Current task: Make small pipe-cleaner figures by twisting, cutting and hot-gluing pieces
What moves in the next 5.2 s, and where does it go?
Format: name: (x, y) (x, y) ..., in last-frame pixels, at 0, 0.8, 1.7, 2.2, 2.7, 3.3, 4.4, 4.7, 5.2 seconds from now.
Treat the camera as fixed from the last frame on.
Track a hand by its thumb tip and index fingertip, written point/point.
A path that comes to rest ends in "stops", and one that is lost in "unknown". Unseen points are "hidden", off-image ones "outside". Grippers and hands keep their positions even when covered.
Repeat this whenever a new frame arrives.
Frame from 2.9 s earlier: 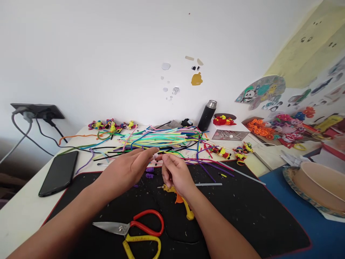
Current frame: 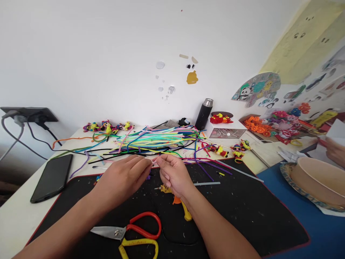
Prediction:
yellow hot glue gun: (177, 197) (177, 197) (177, 197) (177, 197) (177, 197) (176, 190) (197, 176) (201, 177) (201, 177)
red lighter: hidden hidden (165, 180) (168, 179) (184, 168) (177, 205) (185, 183) (150, 172) (142, 160)
small pale pink pipe-cleaner piece: (154, 160) (154, 161) (145, 149) (146, 153) (146, 155) (148, 162) (151, 163) (149, 158) (142, 144)
left hand: (150, 166)/(149, 170) (150, 166)/(150, 169) (138, 153)/(139, 156) (137, 156)/(139, 159) (137, 158)/(139, 161) (138, 165)/(141, 167) (147, 165)/(147, 170) (150, 161)/(148, 167) (141, 146)/(139, 154)
right hand: (156, 158)/(155, 163) (159, 156)/(156, 162) (157, 169)/(158, 174) (173, 179)/(172, 178) (182, 173)/(186, 177) (183, 209)/(182, 203) (187, 180)/(181, 191) (153, 171)/(151, 183) (143, 158)/(142, 169)

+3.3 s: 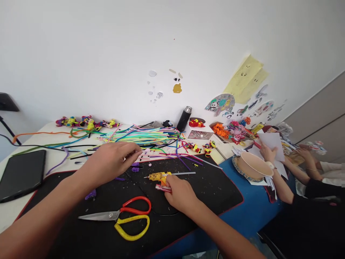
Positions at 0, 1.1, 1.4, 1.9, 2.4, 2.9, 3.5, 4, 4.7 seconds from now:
yellow hot glue gun: (163, 178) (179, 166) (182, 167) stops
red lighter: (164, 189) (172, 168) (146, 160) (137, 152) (147, 156) stops
small pale pink pipe-cleaner piece: (146, 151) (147, 153) (145, 149) (140, 138) (143, 143) (146, 146) (147, 149) stops
left hand: (140, 152)/(139, 156) (145, 154)/(142, 159) (147, 150)/(143, 156) (141, 139)/(136, 146) (139, 145)/(137, 148) (141, 149)/(140, 151) (140, 155)/(142, 153) (141, 156)/(145, 155) (141, 152)/(141, 153)
right hand: (168, 191)/(167, 187) (174, 165)/(168, 176) (149, 159)/(144, 170) (138, 150)/(135, 160) (146, 151)/(145, 162) (143, 152)/(148, 165) (140, 155)/(146, 167) stops

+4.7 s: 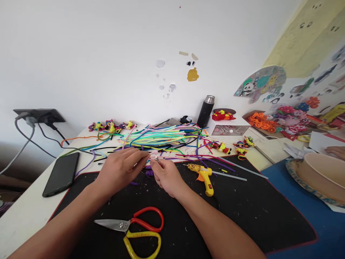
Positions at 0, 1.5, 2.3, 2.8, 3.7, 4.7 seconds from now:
left hand: (147, 157)/(149, 158) (150, 159)/(146, 165) (153, 157)/(147, 164) (146, 162)/(150, 162) (146, 154)/(141, 162) (149, 157)/(145, 164)

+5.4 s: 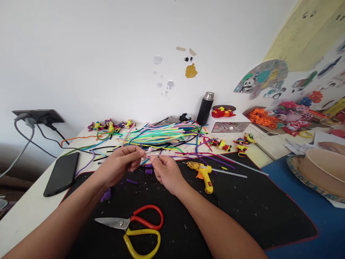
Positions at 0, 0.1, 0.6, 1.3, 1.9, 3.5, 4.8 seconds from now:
red lighter: (154, 159) (152, 160) (141, 178) (142, 204) stops
small pale pink pipe-cleaner piece: (149, 150) (146, 145) (145, 145) (152, 159) (163, 166) (153, 156) (152, 155)
left hand: (147, 152)/(139, 160) (144, 149)/(138, 157) (142, 148)/(140, 152) (154, 162)/(145, 170) (161, 167)/(159, 174) (153, 155)/(149, 163) (148, 153)/(146, 163)
right hand: (149, 156)/(158, 168) (148, 156)/(157, 169) (135, 173)/(139, 185) (129, 194)/(134, 192) (173, 137)/(170, 147) (154, 152)/(153, 154) (151, 155)/(152, 156)

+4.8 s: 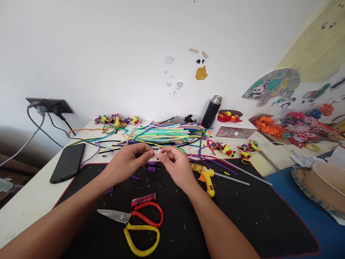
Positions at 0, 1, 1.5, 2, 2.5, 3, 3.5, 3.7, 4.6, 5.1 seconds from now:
scissors with red and yellow handles: (133, 219) (133, 219) (133, 219) (133, 219) (133, 219) (133, 219) (133, 219) (132, 221) (136, 230) (138, 256)
small pale pink pipe-cleaner piece: (158, 153) (158, 154) (158, 152) (163, 164) (164, 164) (161, 153) (147, 139) (143, 138) (142, 140) (146, 142)
right hand: (157, 153)/(158, 154) (159, 151)/(161, 156) (161, 149)/(161, 153) (172, 142)/(169, 148) (172, 142)/(169, 148) (165, 146)/(163, 152) (133, 209)/(135, 205) (130, 229)/(134, 213) (132, 252)/(134, 232) outside/(135, 246)

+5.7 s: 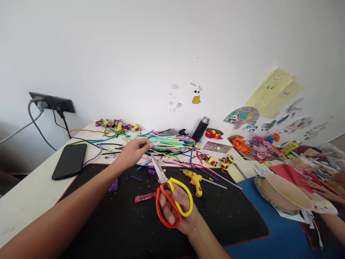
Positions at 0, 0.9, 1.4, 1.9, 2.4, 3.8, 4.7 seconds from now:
scissors with red and yellow handles: (167, 186) (176, 173) (167, 155) (144, 207) (145, 207) (149, 203) (149, 203)
small pale pink pipe-cleaner piece: (156, 145) (162, 149) (151, 138) (155, 141) (158, 146) (163, 154) (162, 156)
left hand: (157, 144)/(150, 151) (160, 148)/(155, 155) (150, 137)/(146, 143) (154, 141)/(148, 148) (157, 145)/(152, 152) (164, 153)/(158, 159) (163, 155)/(159, 158)
right hand: (173, 189)/(161, 186) (176, 172)/(170, 171) (163, 156)/(160, 156) (144, 220)/(142, 210) (144, 206)/(141, 198) (165, 152)/(163, 156) (164, 156)/(162, 160)

